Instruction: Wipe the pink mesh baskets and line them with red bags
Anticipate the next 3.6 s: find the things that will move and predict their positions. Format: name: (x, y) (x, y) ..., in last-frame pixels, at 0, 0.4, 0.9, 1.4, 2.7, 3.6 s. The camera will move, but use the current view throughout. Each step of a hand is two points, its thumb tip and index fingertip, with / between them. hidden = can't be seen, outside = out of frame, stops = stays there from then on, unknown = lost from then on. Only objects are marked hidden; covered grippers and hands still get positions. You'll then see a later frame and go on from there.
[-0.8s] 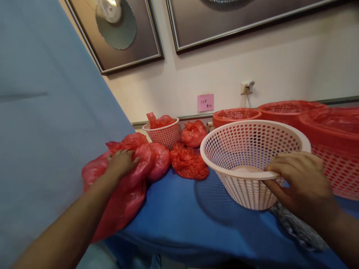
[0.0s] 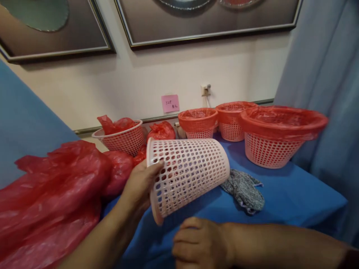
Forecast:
pink mesh basket: (188, 174) (188, 159) (193, 164) hidden (202, 154) (197, 150)
grey speckled cloth: (244, 190) (237, 186) (239, 174) (230, 170) (229, 153) (218, 157)
left hand: (168, 162)/(167, 159) (182, 184)/(180, 183) (189, 170)/(181, 161) unknown
right hand: (178, 259)/(185, 262) (231, 181)/(230, 166) (234, 170)/(235, 154) (227, 167)/(230, 152) (231, 148)/(233, 137) (215, 161)/(214, 149)

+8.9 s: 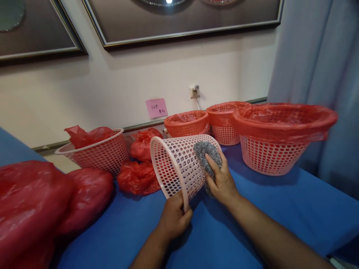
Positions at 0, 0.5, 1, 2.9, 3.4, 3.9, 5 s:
grey speckled cloth: (207, 159) (223, 160) (189, 184) (227, 163) (205, 169) (193, 186) (188, 188)
right hand: (208, 173)/(206, 154) (221, 161)/(220, 151) (197, 210)/(182, 196) (225, 156)/(225, 150) (210, 178)/(205, 165) (200, 212)/(188, 196) (197, 205)/(184, 195)

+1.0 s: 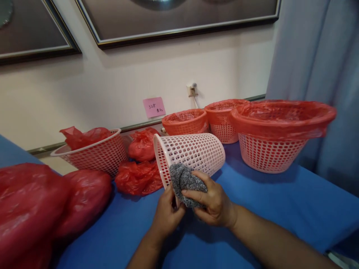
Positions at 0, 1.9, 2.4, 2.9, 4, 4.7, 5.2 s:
pink mesh basket: (190, 158) (186, 162) (185, 162) hidden hidden (187, 158) (183, 164)
grey speckled cloth: (187, 185) (225, 161) (203, 168) (190, 186) (187, 188) (189, 183) (210, 161)
left hand: (185, 199)/(186, 194) (182, 209)/(193, 198) (183, 210)/(196, 192) unknown
right hand: (196, 210)/(180, 197) (224, 155)/(223, 149) (208, 177)/(203, 164) (198, 212)/(186, 197) (195, 205)/(182, 196) (196, 209)/(182, 196) (212, 175)/(207, 157)

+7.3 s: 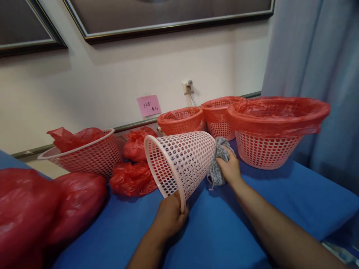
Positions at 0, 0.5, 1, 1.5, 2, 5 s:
pink mesh basket: (183, 160) (186, 157) (179, 164) (182, 162) (185, 158) (178, 166)
grey speckled cloth: (219, 160) (187, 180) (211, 162) (220, 158) (189, 182) (198, 170)
right hand: (217, 159)/(218, 147) (199, 198)/(188, 181) (211, 168)/(208, 152) (219, 157)/(219, 146) (196, 208)/(186, 190) (204, 193)/(194, 175)

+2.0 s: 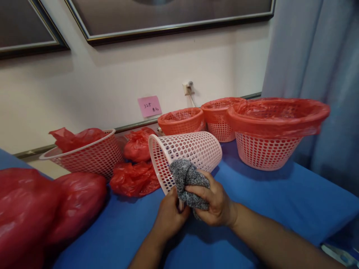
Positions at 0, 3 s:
pink mesh basket: (185, 158) (178, 167)
grey speckled cloth: (188, 183) (198, 171)
left hand: (189, 202)/(190, 199) (188, 219)/(196, 208)
right hand: (196, 209)/(185, 191) (203, 194)/(194, 176)

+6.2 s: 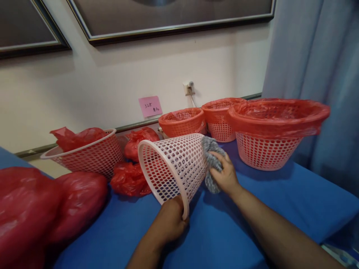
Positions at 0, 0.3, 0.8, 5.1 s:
pink mesh basket: (176, 168) (177, 167) (174, 167) (184, 162)
grey speckled cloth: (212, 161) (199, 170) (190, 182) (184, 196)
left hand: (184, 219)/(197, 208) (184, 216)/(195, 204) (189, 218)/(189, 189) (191, 212)/(198, 198)
right hand: (212, 170)/(208, 156) (206, 184)/(200, 167) (202, 202)/(191, 184) (198, 215)/(185, 200)

